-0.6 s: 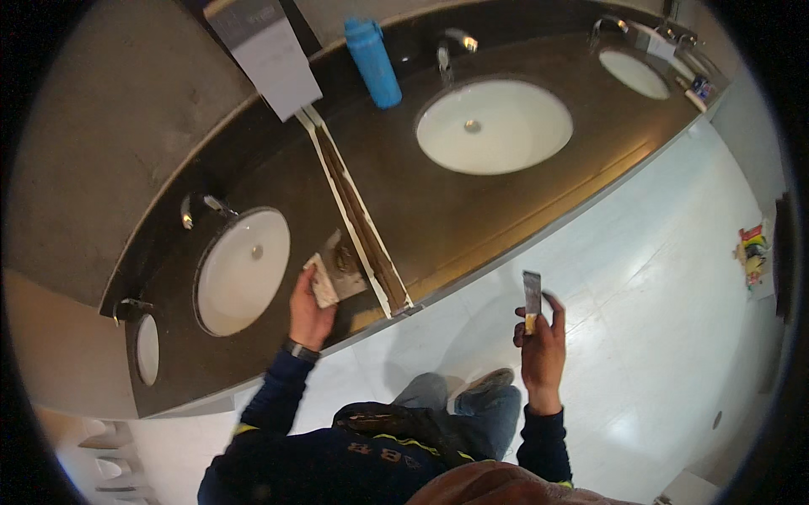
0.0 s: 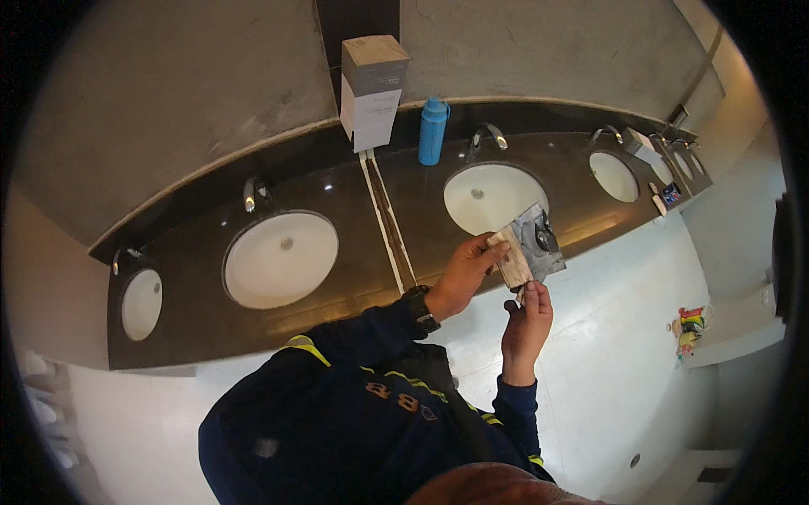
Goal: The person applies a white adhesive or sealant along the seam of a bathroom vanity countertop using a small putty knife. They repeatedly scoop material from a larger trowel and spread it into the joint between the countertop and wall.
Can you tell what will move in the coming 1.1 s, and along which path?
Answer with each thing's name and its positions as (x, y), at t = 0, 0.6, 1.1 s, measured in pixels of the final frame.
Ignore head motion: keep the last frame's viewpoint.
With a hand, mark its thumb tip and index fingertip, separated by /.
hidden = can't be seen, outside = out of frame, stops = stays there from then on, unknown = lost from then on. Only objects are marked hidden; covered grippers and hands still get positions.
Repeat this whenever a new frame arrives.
wide scraper with wooden handle and adhesive: (527, 249) (518, 273) (515, 309)
tall white and gray cardboard box: (372, 92) (380, 95) (391, 72)
left hand: (503, 244)/(513, 239) (387, 67)/(371, 22) (376, 21)/outside
right hand: (533, 285)/(526, 281) (513, 302)/(512, 311) (509, 338)/(505, 343)

